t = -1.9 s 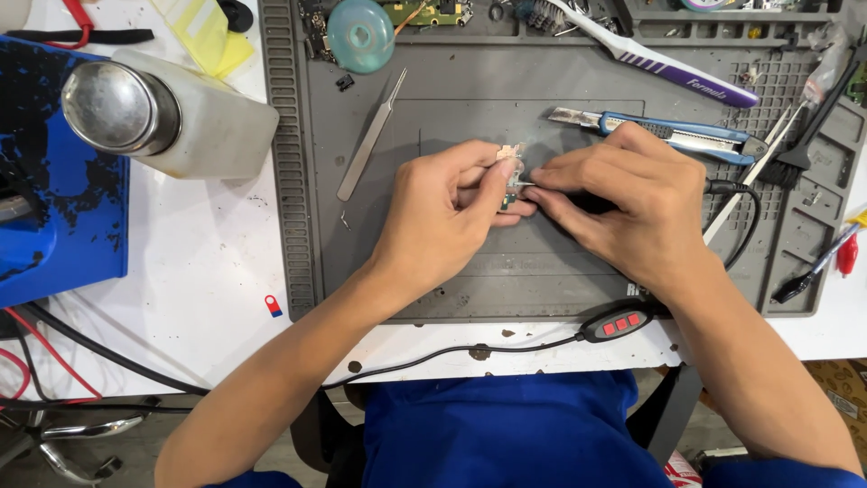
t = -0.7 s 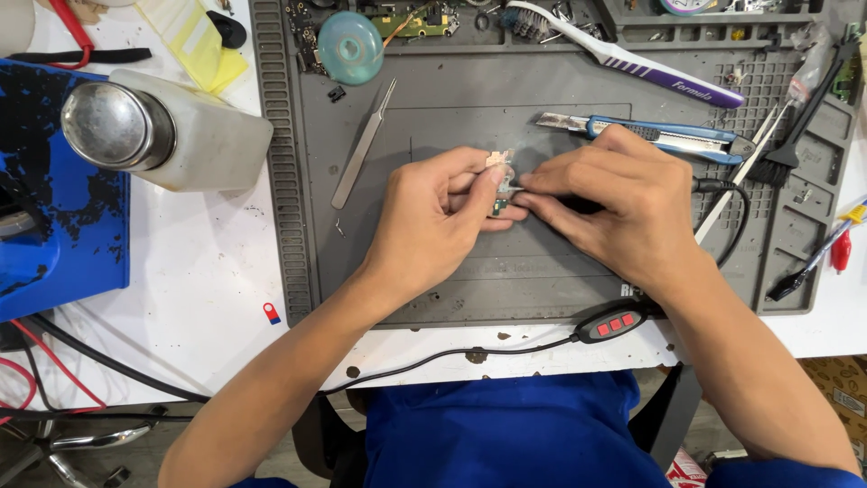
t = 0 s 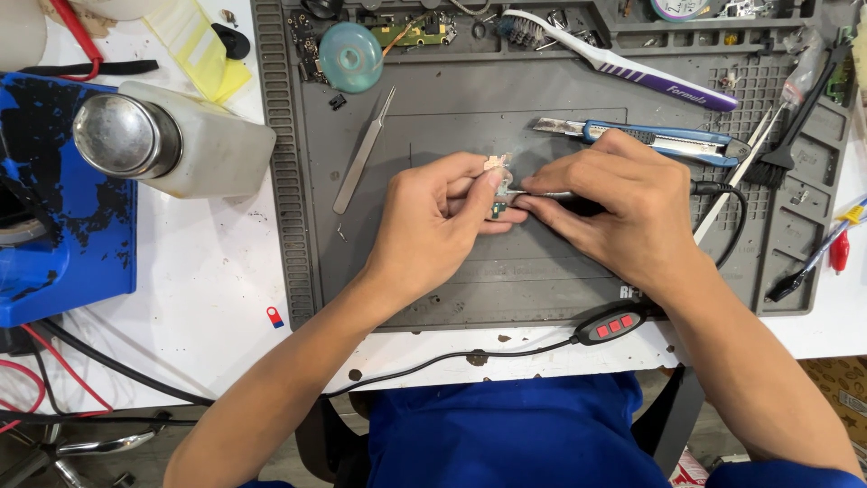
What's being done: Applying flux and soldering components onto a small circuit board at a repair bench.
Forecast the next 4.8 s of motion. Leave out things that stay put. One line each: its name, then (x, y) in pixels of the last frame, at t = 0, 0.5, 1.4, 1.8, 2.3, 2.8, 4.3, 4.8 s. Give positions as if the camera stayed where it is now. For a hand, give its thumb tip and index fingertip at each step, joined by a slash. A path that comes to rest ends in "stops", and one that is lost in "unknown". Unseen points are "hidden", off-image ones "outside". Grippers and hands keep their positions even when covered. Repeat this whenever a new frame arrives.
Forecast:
small green circuit board: (501, 188) (503, 188) (501, 188) (499, 187) (499, 187) (501, 188) (437, 173) (479, 172)
corded soldering iron: (577, 202) (579, 203) (578, 205) (575, 201) (574, 200) (581, 202) (570, 215) (597, 188)
left hand: (500, 180)/(506, 189) (501, 180)/(510, 185) (499, 178)/(509, 183) (497, 177)/(506, 180) (496, 176)/(509, 178) (499, 179)/(507, 174) (443, 161)/(438, 155) (491, 188)/(478, 194)
right hand: (520, 191)/(532, 190) (518, 196)/(533, 194) (522, 193)/(533, 194) (521, 184)/(532, 187) (521, 184)/(529, 188) (520, 190)/(534, 188) (539, 201)/(538, 193) (577, 178)/(571, 157)

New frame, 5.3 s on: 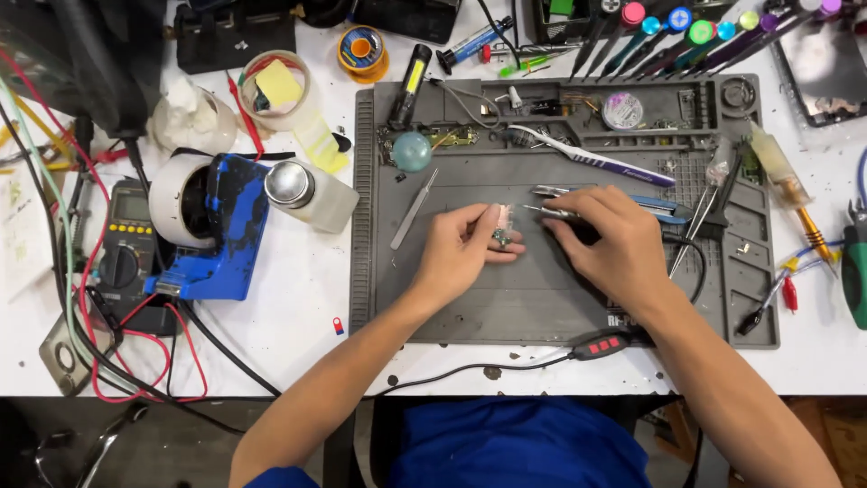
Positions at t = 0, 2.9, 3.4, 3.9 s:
small green circuit board: (503, 226) (488, 242) hidden hidden
left hand: (496, 209)/(512, 220) (414, 241)/(434, 266) (429, 245)/(448, 273) (447, 284)/(467, 314)

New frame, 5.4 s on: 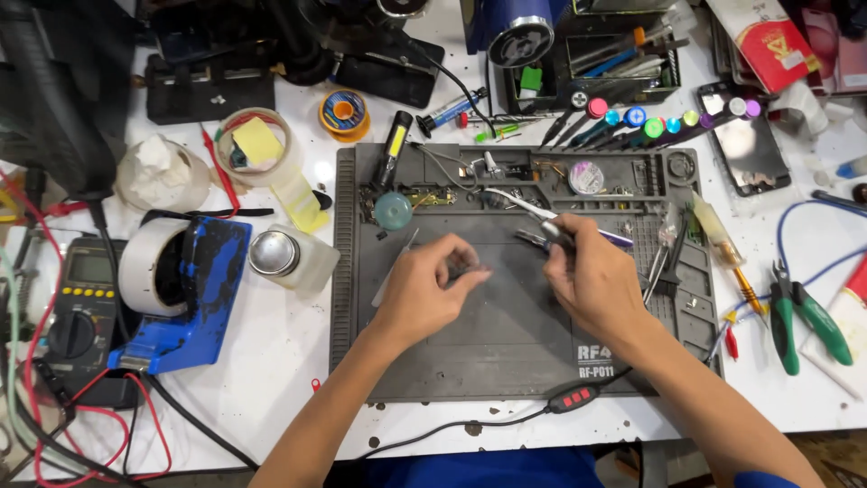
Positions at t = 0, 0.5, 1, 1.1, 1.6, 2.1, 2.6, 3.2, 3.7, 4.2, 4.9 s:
small green circuit board: (467, 270) (479, 235) stops
corded soldering iron: (565, 240) (536, 245) (541, 238) (534, 249) (518, 264) stops
left hand: (481, 276)/(474, 264) (485, 239)/(486, 217) (472, 238)/(468, 245) (475, 250)/(473, 249) (473, 248)/(477, 241) stops
right hand: (551, 247)/(555, 225) (489, 248)/(493, 254) (532, 237)/(524, 209) (524, 251)/(516, 226) (498, 256)/(493, 242) stops

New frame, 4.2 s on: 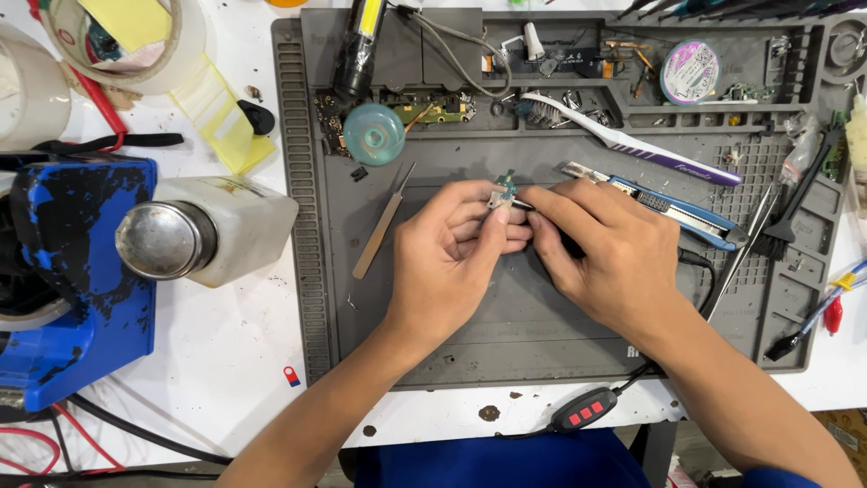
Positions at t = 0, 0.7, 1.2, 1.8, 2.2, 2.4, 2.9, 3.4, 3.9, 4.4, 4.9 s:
small green circuit board: (503, 191) (506, 190) (500, 196) (521, 238) (502, 254) (507, 257) (506, 259) (508, 258) (497, 255) (516, 254) (511, 249)
corded soldering iron: (564, 237) (568, 235) (587, 228) (607, 258) (575, 270) (578, 266) (577, 268) (578, 268) (588, 283) (580, 281) (571, 271)
left hand: (503, 210)/(510, 193) (504, 210)/(509, 192) (486, 207)/(499, 189) (517, 232)/(494, 228) (496, 268)/(472, 258) (481, 248)/(478, 254) (471, 253)/(479, 256) (469, 251)/(480, 254) (497, 265)/(487, 264) (504, 264)/(509, 268) (489, 255)/(509, 253)
right hand: (536, 212)/(525, 201) (537, 210)/(528, 197) (549, 208)/(548, 200) (564, 250)/(572, 234) (535, 267)/(532, 255) (529, 264)/(536, 258) (530, 257)/(531, 258) (530, 258)/(533, 255) (544, 272)/(554, 259) (535, 265)/(545, 258) (529, 251)/(540, 254)

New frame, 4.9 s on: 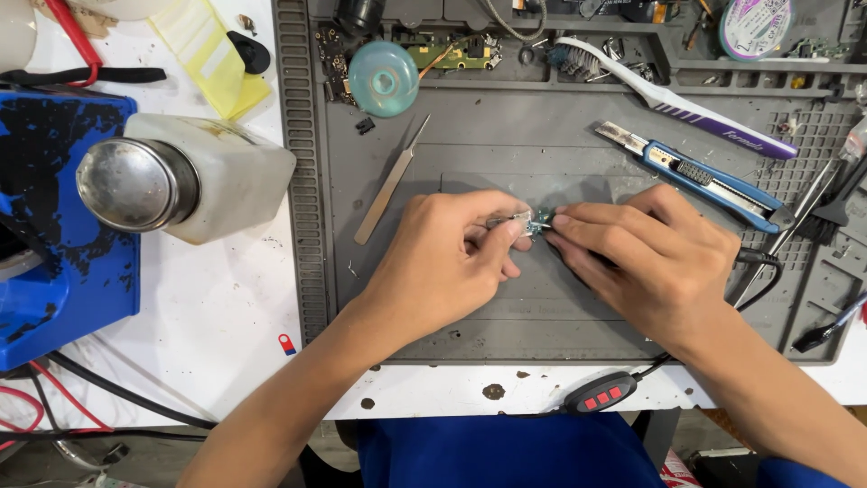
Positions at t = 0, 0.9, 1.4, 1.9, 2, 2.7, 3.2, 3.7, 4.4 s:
left hand: (509, 226)/(530, 225) (513, 224)/(530, 226) (516, 226)/(531, 226) (508, 229)/(531, 229) (508, 228)/(530, 231) (508, 231)/(523, 246) (512, 230)/(527, 244) (516, 229)/(532, 241) (513, 228)/(524, 242)

